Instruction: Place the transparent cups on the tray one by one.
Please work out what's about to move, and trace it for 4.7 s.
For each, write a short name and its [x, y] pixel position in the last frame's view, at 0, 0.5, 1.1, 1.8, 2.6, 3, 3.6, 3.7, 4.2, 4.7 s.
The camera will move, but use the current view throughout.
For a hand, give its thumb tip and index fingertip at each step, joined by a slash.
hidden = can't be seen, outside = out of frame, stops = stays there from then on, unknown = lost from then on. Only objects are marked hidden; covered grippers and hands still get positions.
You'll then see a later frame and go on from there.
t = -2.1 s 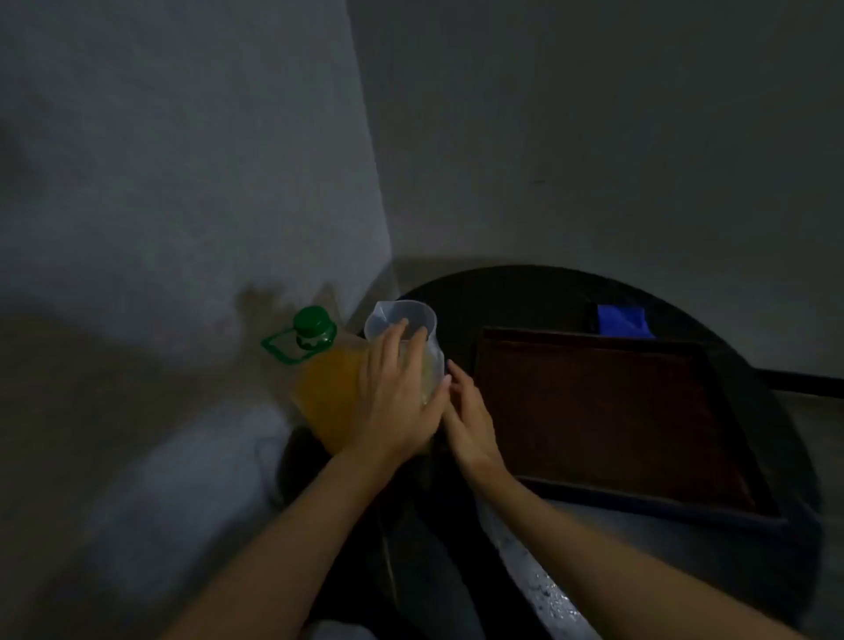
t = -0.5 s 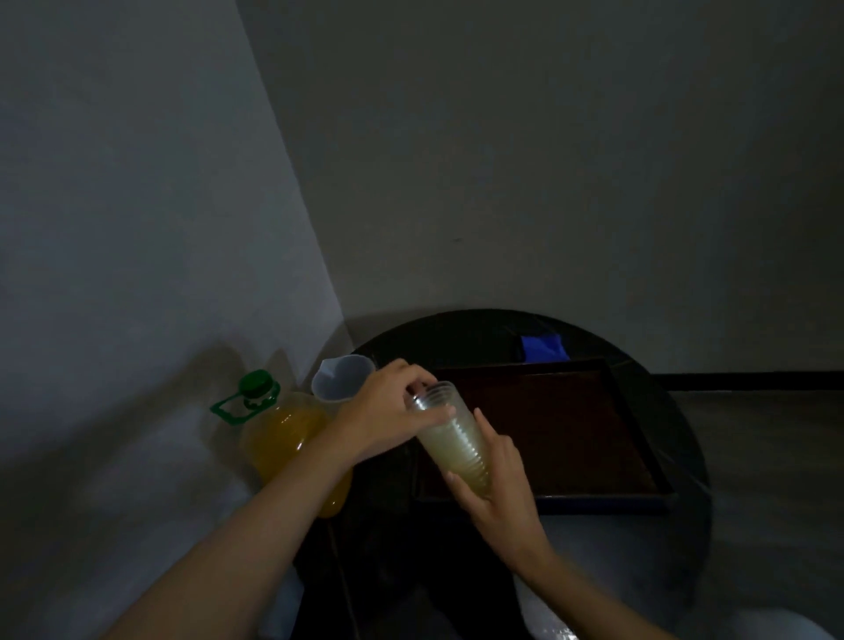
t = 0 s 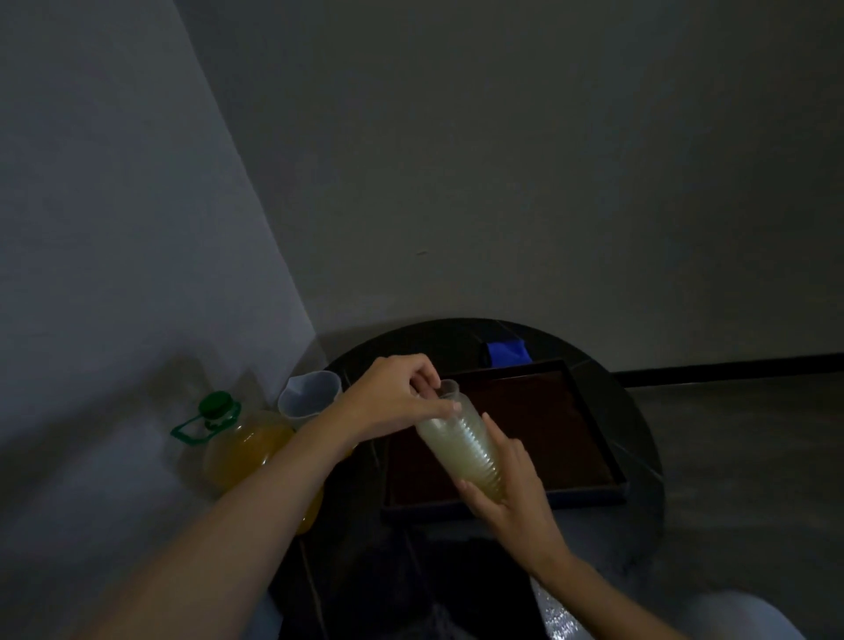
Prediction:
stack of transparent plastic cups: [463, 446] [507, 423] [517, 369] [518, 362] [506, 369] [504, 377] [506, 380] [506, 380] [523, 378] [537, 369]
transparent plastic cup: hidden [401, 308] [425, 380] [406, 379] stops
transparent plastic cup: hidden hidden hidden hidden hidden hidden hidden hidden [482, 297] [456, 359]
left hand: [459, 406]/[444, 387] [404, 295]/[391, 277] [435, 393]/[413, 354] [414, 386]/[393, 353] [437, 305]/[446, 315] [486, 343]/[482, 339] [493, 358]/[489, 336] [494, 359]/[490, 335] [449, 295]/[447, 286] [447, 378]/[435, 354]
right hand: [459, 484]/[486, 412] [500, 444]/[526, 393] [511, 384]/[535, 354] [510, 379]/[530, 352] [502, 380]/[518, 347] [497, 386]/[508, 351] [500, 392]/[509, 352] [500, 393]/[509, 352] [518, 384]/[527, 347] [533, 373]/[547, 341]

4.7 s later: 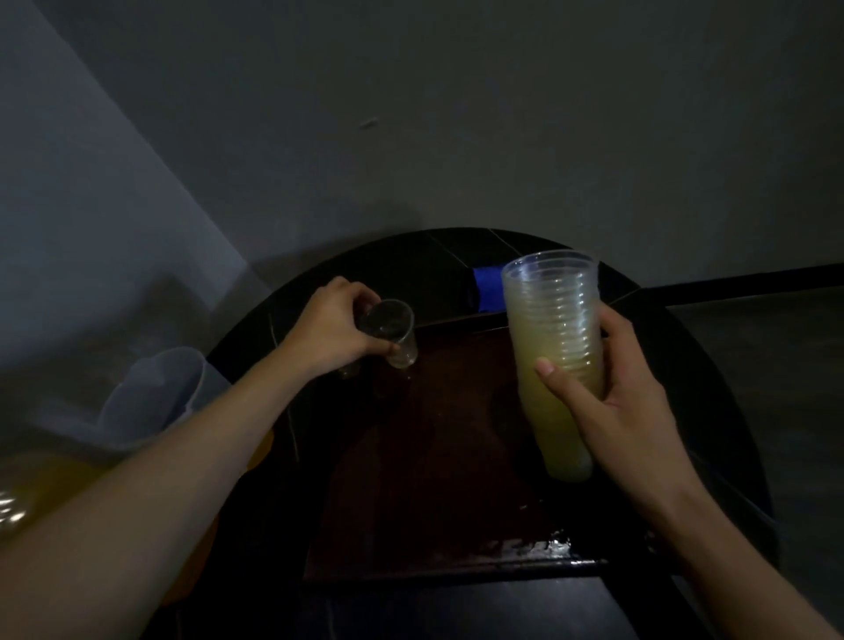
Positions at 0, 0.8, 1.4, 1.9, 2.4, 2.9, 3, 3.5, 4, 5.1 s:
stack of transparent plastic cups: [557, 359] [549, 359] [551, 361] [551, 362] [547, 365] [520, 395] [521, 393] [526, 394] [630, 355] [619, 353]
transparent plastic cup: hidden hidden hidden hidden hidden hidden hidden [490, 291] [447, 306] [443, 330]
left hand: [398, 347]/[379, 303] [384, 354]/[366, 315] [389, 353]/[368, 312] [397, 352]/[372, 312] [368, 293]/[364, 278] [496, 329]/[492, 300] [498, 334]/[490, 303] [485, 295]/[476, 266] [446, 311]/[425, 278] [446, 337]/[425, 292]
right hand: [548, 370]/[581, 291] [543, 367]/[569, 292] [545, 370]/[573, 291] [544, 372]/[572, 295] [542, 375]/[568, 297] [508, 409]/[519, 321] [507, 408]/[520, 321] [510, 407]/[530, 318] [626, 349]/[645, 281] [615, 347]/[632, 281]

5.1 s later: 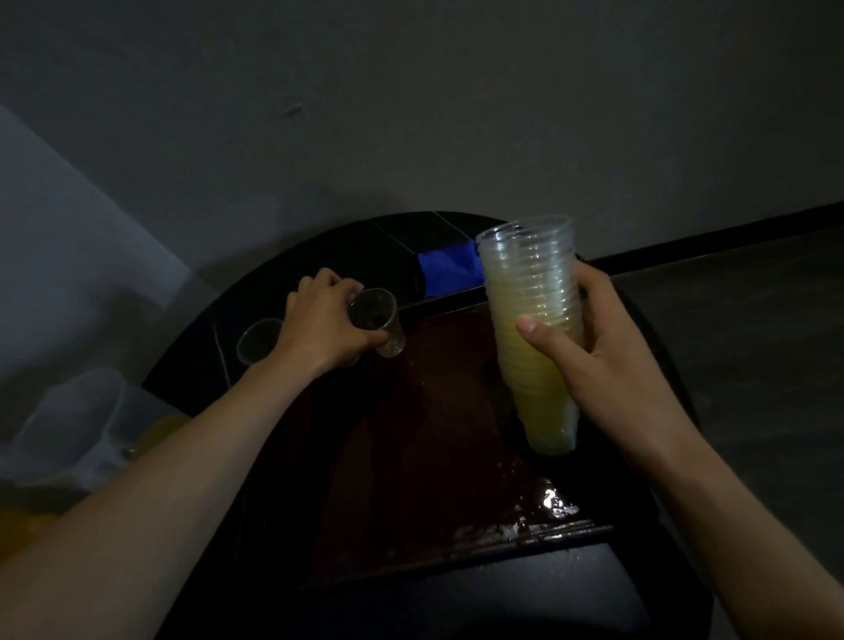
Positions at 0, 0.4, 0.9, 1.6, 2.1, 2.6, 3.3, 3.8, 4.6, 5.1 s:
stack of transparent plastic cups: [537, 330] [535, 333] [498, 360] [519, 355] [524, 357] [528, 362] [527, 380] [597, 332] [607, 301] [604, 304]
transparent plastic cup: hidden hidden hidden hidden hidden hidden [484, 271] [433, 265] [436, 308] [436, 308]
left hand: [386, 329]/[363, 284] [366, 275]/[356, 263] [476, 280]/[464, 264] [486, 288]/[476, 254] [484, 319]/[477, 259] [471, 325]/[482, 272] [458, 302]/[459, 254] [442, 289]/[414, 240] [440, 324]/[421, 276] [442, 329]/[419, 271]
right hand: [528, 325]/[548, 255] [527, 327]/[544, 256] [481, 356]/[496, 277] [500, 363]/[512, 276] [507, 368]/[518, 277] [506, 376]/[516, 285] [512, 394]/[527, 267] [587, 321]/[649, 208] [600, 287]/[696, 175] [598, 291]/[693, 177]

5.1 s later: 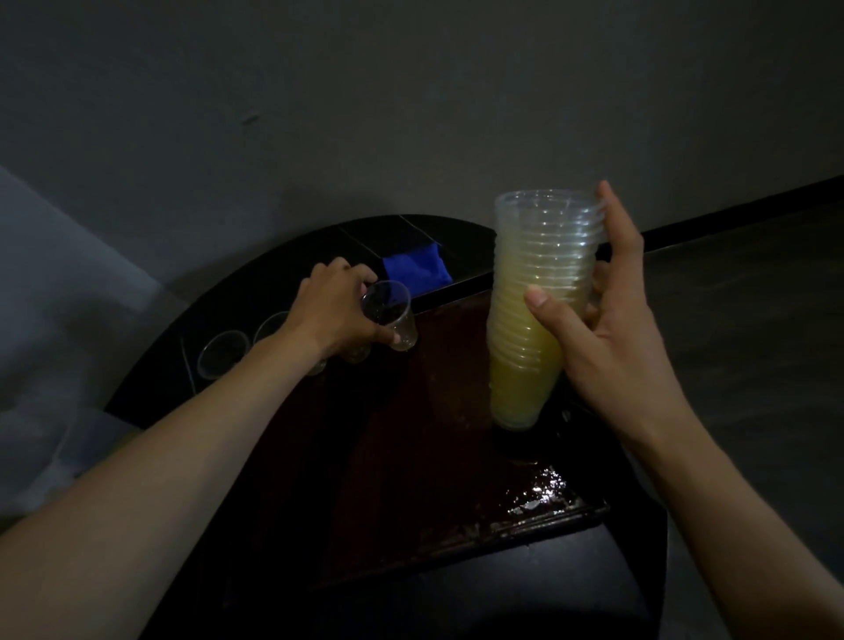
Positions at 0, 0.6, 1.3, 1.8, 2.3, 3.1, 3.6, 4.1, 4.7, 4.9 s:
stack of transparent plastic cups: [537, 306] [491, 337] [479, 351] [495, 350] [548, 319] [554, 314] [556, 314] [508, 336] [279, 490] [256, 500]
transparent plastic cup: hidden hidden hidden [425, 198] [439, 282] [452, 294] [454, 293] [441, 295] stops
left hand: [401, 334]/[377, 277] [398, 193]/[430, 221] [477, 264]/[470, 245] [409, 163]/[406, 143] [454, 297]/[437, 235] [468, 305]/[447, 257] [472, 306]/[450, 255] [305, 170]/[342, 196] [222, 423]/[240, 395] [181, 432]/[210, 406]
right hand: [529, 293]/[612, 178] [482, 325]/[534, 203] [465, 336]/[499, 220] [483, 334]/[519, 218] [540, 285]/[599, 183] [546, 279]/[610, 177] [553, 275]/[617, 173] [499, 300]/[553, 193] [254, 479]/[246, 362] [234, 510]/[227, 384]

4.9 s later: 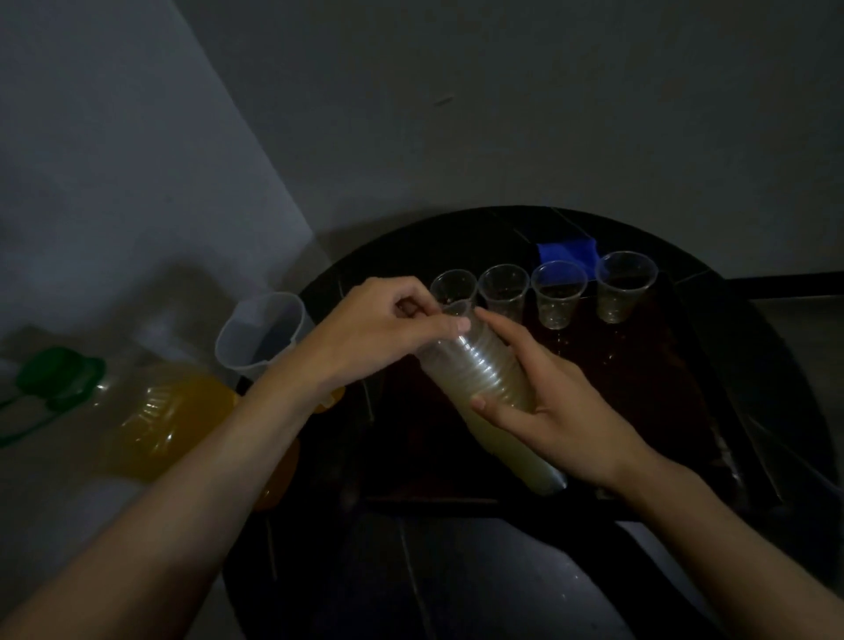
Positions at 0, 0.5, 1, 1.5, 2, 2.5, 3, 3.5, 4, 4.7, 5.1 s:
stack of transparent plastic cups: [491, 400] [564, 368] [565, 364] [559, 364] [560, 366] [559, 368] [560, 395] [585, 388] [614, 369] [606, 378] [609, 379]
transparent plastic cup: hidden [387, 313] [404, 337] [404, 343] [404, 342] [439, 343] stops
transparent plastic cup: hidden hidden hidden hidden hidden hidden hidden [549, 290] [473, 317] [475, 335] [477, 336]
left hand: [470, 326]/[453, 321] [408, 314]/[380, 262] [423, 345]/[391, 300] [424, 349]/[390, 307] [416, 354]/[389, 308] [423, 337]/[393, 294] [542, 332]/[529, 322] [525, 267]/[504, 283] [477, 329]/[444, 285] [475, 353]/[455, 312] [479, 353]/[459, 312]
right hand: [472, 403]/[480, 304] [563, 362]/[576, 261] [566, 362]/[584, 260] [561, 359]/[582, 259] [561, 361]/[580, 262] [561, 363]/[577, 263] [544, 387]/[545, 291] [563, 385]/[567, 294] [606, 358]/[609, 268] [593, 366]/[597, 280] [596, 369]/[599, 281]

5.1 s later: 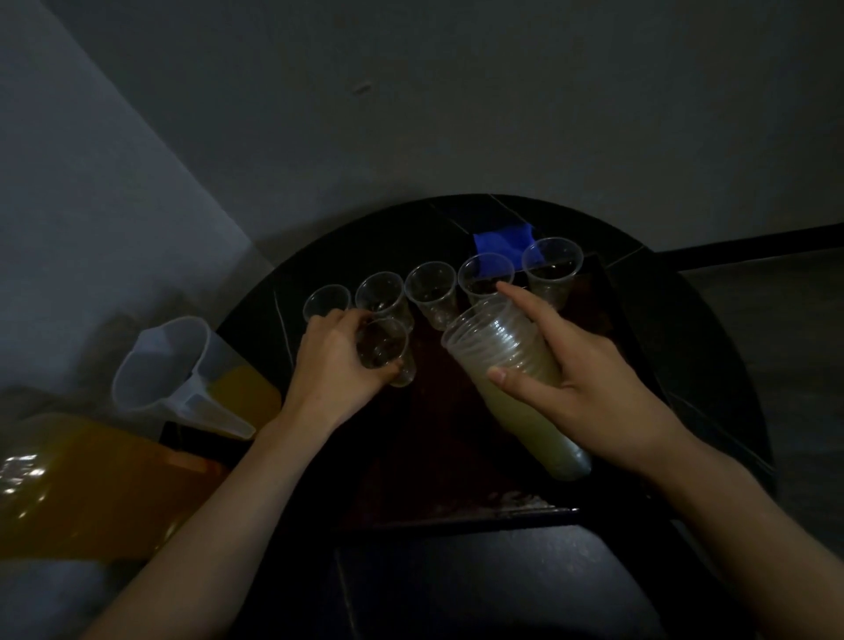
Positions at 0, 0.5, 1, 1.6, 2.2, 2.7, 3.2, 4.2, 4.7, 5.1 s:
stack of transparent plastic cups: [516, 385] [517, 385] [524, 404] [548, 380] [589, 355] [582, 357] [579, 360] [584, 392] [608, 369] [647, 340]
transparent plastic cup: hidden hidden hidden [384, 292] [447, 335] [446, 338] [443, 340] [484, 354] stops
transparent plastic cup: hidden hidden hidden hidden hidden hidden hidden hidden [525, 257] [497, 282]
left hand: [404, 362]/[380, 319] [407, 357]/[379, 316] [490, 345]/[474, 338] [368, 266]/[359, 272] [464, 341]/[430, 301] [458, 346]/[421, 301] [461, 348]/[424, 303] [572, 313]/[544, 313] [527, 217]/[499, 218] [519, 296]/[478, 240]
right hand: [498, 377]/[502, 279] [499, 377]/[505, 279] [499, 391]/[491, 289] [531, 366]/[522, 274] [584, 331]/[583, 240] [578, 333]/[577, 244] [577, 334]/[573, 246] [557, 360]/[552, 275] [585, 349]/[588, 254] [645, 298]/[661, 214]

